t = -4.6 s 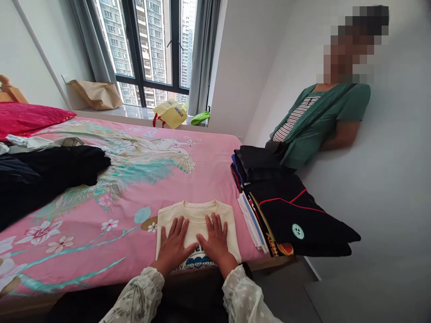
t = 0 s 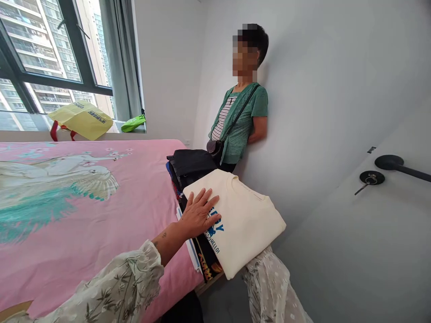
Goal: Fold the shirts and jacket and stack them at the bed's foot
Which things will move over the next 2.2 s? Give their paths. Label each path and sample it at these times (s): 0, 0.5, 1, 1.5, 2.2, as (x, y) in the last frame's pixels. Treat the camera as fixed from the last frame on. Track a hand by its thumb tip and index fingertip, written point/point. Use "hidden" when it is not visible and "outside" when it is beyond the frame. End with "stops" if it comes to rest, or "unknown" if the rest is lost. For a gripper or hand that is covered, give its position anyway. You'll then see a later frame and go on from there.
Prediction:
cream ENERGY T-shirt: (234, 218) (231, 221) (231, 220) (226, 225) (223, 222)
left hand: (219, 216)/(219, 198) (219, 220)/(215, 198) (227, 236)/(224, 205) (224, 232)/(218, 203) (218, 232)/(215, 204)

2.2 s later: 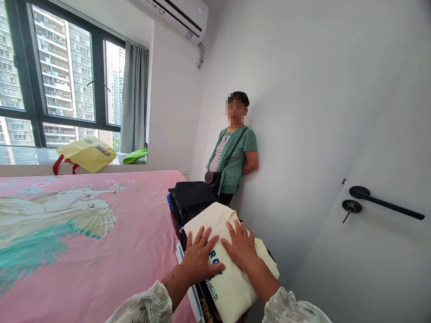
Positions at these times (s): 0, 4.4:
cream ENERGY T-shirt: (228, 256) (227, 242)
left hand: (223, 267)/(218, 237) (231, 233)/(226, 216)

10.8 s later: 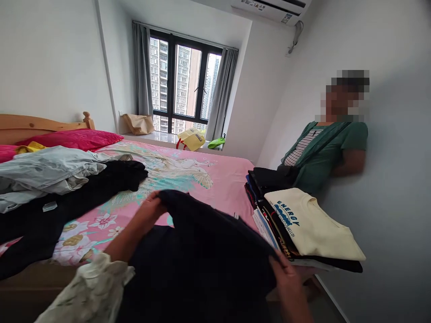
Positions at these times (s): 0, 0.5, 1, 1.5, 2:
dark navy shirt: (205, 265) (194, 216) (205, 263) (196, 262) (202, 255)
right hand: (269, 255)/(264, 248) (340, 150)/(335, 135) (263, 197)/(260, 196) (257, 308)/(263, 311) (274, 296)/(268, 291)

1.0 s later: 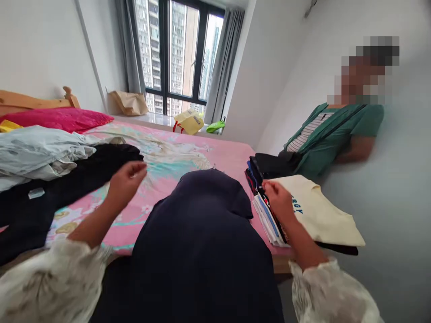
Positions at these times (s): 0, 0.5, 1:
dark navy shirt: (205, 251) (195, 247) (202, 243)
right hand: (268, 186)/(264, 184) (255, 288)/(260, 290) (275, 282)/(268, 276)

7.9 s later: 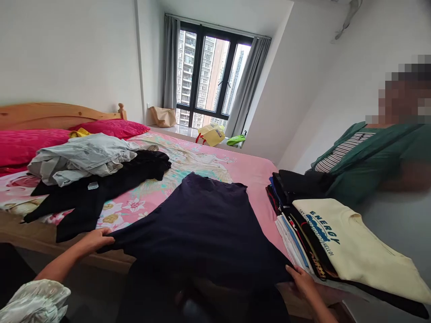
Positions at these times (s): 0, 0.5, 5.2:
dark navy shirt: (205, 229) (221, 224) (236, 233)
right hand: (284, 264)/(286, 268) (289, 168)/(293, 163) (350, 192)/(344, 195)

